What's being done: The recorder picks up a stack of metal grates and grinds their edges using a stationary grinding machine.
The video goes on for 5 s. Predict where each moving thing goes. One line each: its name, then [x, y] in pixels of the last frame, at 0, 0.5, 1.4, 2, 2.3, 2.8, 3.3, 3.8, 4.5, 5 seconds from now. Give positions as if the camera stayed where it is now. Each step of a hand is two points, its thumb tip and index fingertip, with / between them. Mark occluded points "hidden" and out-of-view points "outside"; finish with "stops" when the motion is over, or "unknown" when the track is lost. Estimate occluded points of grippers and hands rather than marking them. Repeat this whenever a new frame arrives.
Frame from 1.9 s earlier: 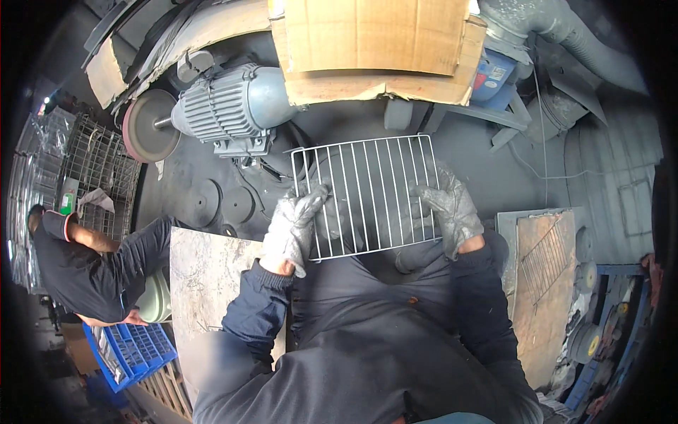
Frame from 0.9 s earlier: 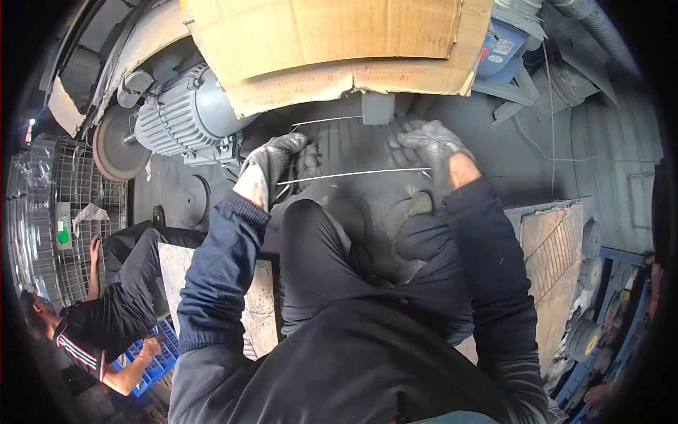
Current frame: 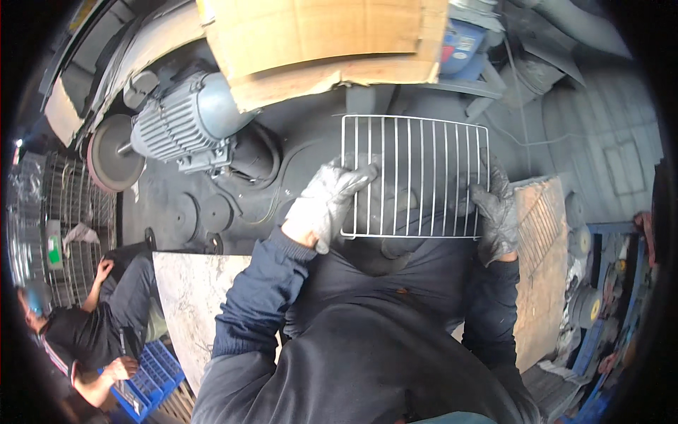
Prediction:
metal wire grate: [415, 177] [394, 196] [369, 154] [369, 157] [320, 175] [334, 190] [339, 204] [398, 162] [379, 155] [364, 156]
left hand: [365, 181]/[374, 169] [337, 207]/[331, 189] [344, 158]/[334, 161] [343, 160]/[334, 163] [288, 187]/[280, 187] [281, 195]/[265, 173] [311, 201]/[299, 183] [348, 184]/[339, 166] [341, 147]/[330, 142] [330, 143]/[327, 146]
right hand: [474, 187]/[484, 154] [459, 204]/[472, 163] [404, 136]/[409, 135] [402, 134]/[405, 136] [357, 150]/[360, 147] [394, 198]/[404, 164] [376, 234]/[414, 183] [428, 179]/[413, 167] [416, 142]/[421, 139] [395, 138]/[399, 142]

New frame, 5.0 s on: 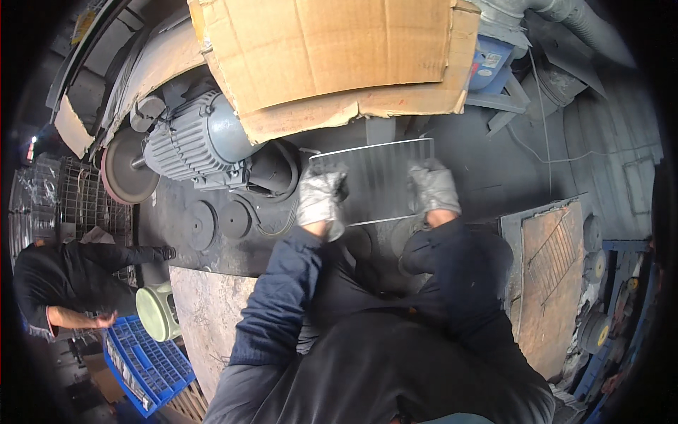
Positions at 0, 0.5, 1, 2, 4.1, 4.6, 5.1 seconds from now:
metal wire grate: [374, 183] [407, 180] [409, 180] [371, 216] [553, 257] stops
metal wire grate: [232, 383] [232, 383] [232, 383] [232, 383] [251, 384] [226, 368] [345, 228]
left hand: [338, 170]/[335, 172] [373, 168]/[367, 166] [372, 164]/[366, 166] [314, 243]/[292, 219] [196, 346]/[194, 341] [183, 278]/[178, 262] [293, 216]/[303, 190]
right hand: [406, 164]/[410, 167] [437, 158]/[440, 164] [434, 160]/[438, 164] [421, 233]/[425, 201] [529, 231]/[536, 224] [381, 240]/[372, 218] [398, 197]/[398, 185]

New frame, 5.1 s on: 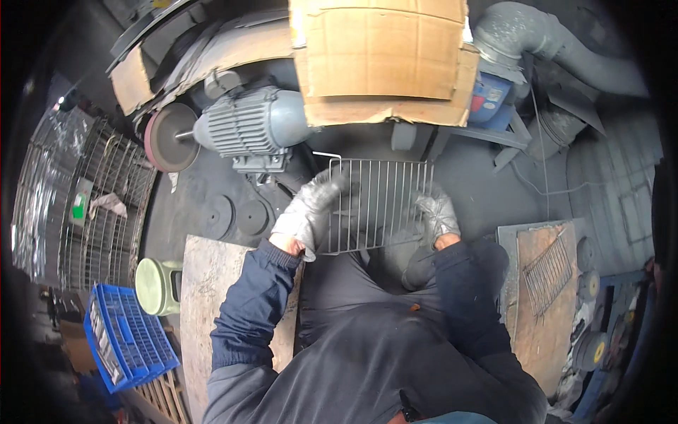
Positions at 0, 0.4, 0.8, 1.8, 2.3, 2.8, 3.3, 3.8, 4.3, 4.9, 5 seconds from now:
metal wire grate: [378, 205] [426, 187] [392, 186] [426, 179] [412, 182] [386, 181] [379, 183] [393, 181] [435, 180] [320, 221] [335, 234]
left hand: [342, 181]/[351, 168] [399, 176]/[395, 178] [351, 175]/[346, 179] [409, 173]/[402, 169] [390, 171]/[383, 176] [363, 169]/[356, 172] [354, 184]/[354, 189] [360, 166]/[368, 176] [411, 172]/[414, 177] [302, 212]/[313, 217] [326, 219]/[338, 225]
right hand: [420, 196]/[421, 188] [452, 187]/[454, 188] [410, 173]/[414, 177] [457, 178]/[461, 180] [442, 180]/[446, 181] [418, 174]/[420, 177] [419, 176]/[421, 176] [428, 183]/[427, 174] [480, 184]/[476, 175] [389, 192]/[384, 181] [411, 199]/[408, 192]

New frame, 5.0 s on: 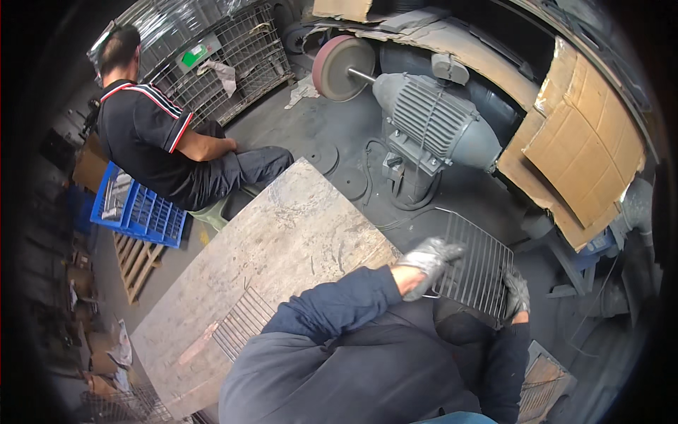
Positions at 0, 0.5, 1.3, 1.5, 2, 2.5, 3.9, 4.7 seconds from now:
metal wire grate: [474, 266] [505, 288] [516, 271] [533, 275] [526, 272] [517, 271] [513, 262] [491, 254]
left hand: [463, 247]/[464, 257] [478, 280]/[480, 274] [492, 257]/[496, 239] [508, 268]/[522, 263] [510, 259]/[502, 242] [510, 249]/[505, 243] [514, 243]/[505, 238] [481, 234]/[484, 232]
right hand: [505, 272]/[503, 264] [528, 306]/[531, 294] [525, 323]/[542, 305] [529, 311]/[560, 297] [530, 303]/[525, 292] [540, 280]/[537, 281] [538, 277]/[536, 277] [514, 261]/[512, 262]

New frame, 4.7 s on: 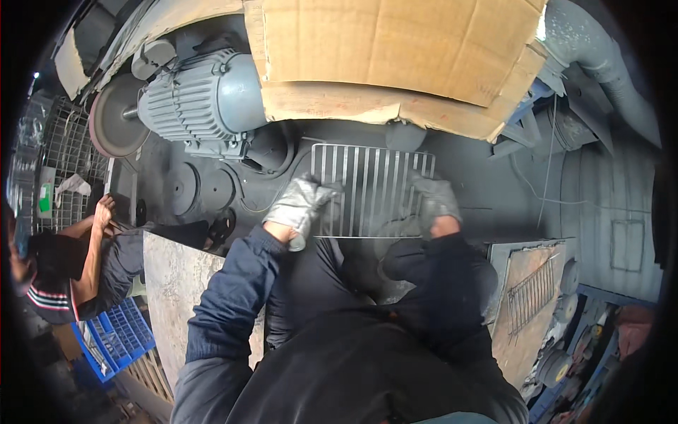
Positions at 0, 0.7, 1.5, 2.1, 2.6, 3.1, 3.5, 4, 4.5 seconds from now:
metal wire grate: [373, 192] [390, 190] [517, 239] [533, 298] stops
metal wire grate: hidden hidden hidden [226, 390] [214, 374] [241, 349] [316, 319] [388, 220] [425, 189]
left hand: [334, 189]/[340, 181] [355, 171]/[359, 172] [198, 295]/[200, 295] [196, 350]/[186, 352] [178, 326]/[175, 325] [260, 229]/[255, 200] [263, 198]/[290, 170] [349, 195]/[349, 189] [389, 166]/[382, 169]
right hand: [414, 177]/[414, 177] [433, 181]/[427, 181] [536, 272]/[529, 252] [523, 306]/[532, 296] [534, 299]/[553, 294] [344, 228]/[341, 195] [374, 248]/[368, 219] [445, 192]/[459, 175] [461, 171]/[459, 168]

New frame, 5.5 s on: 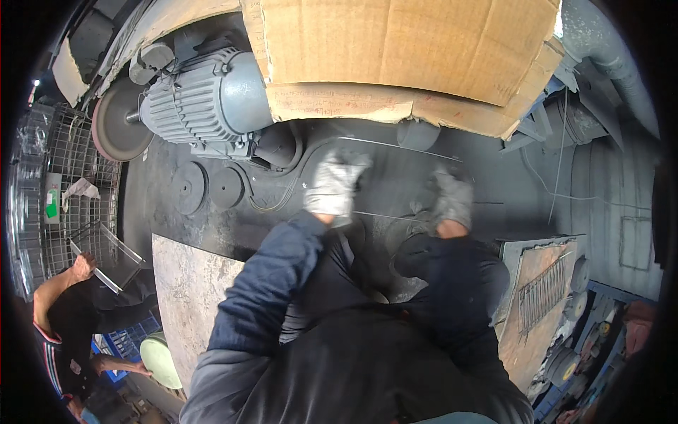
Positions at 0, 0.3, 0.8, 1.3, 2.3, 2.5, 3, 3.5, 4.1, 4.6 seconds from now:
metal wire grate: [396, 181] [401, 179] [431, 184] [436, 203] [471, 252] [484, 276] [439, 209] [425, 189] [421, 181] [399, 175]
left hand: [363, 162]/[358, 157] [369, 159]/[371, 156] [401, 165]/[394, 158] [390, 181]/[396, 184] [454, 256]/[453, 233] [448, 300]/[463, 269] [405, 223]/[399, 202] [403, 178]/[389, 167] [387, 162]/[381, 159] [370, 157]/[367, 157]
right hand: [437, 165]/[441, 163] [450, 167]/[454, 163] [468, 170]/[472, 166] [478, 189]/[475, 173] [535, 255]/[574, 237] [468, 279]/[503, 240] [491, 240]/[480, 221] [471, 179]/[472, 176] [457, 171]/[459, 172] [447, 173]/[452, 170]

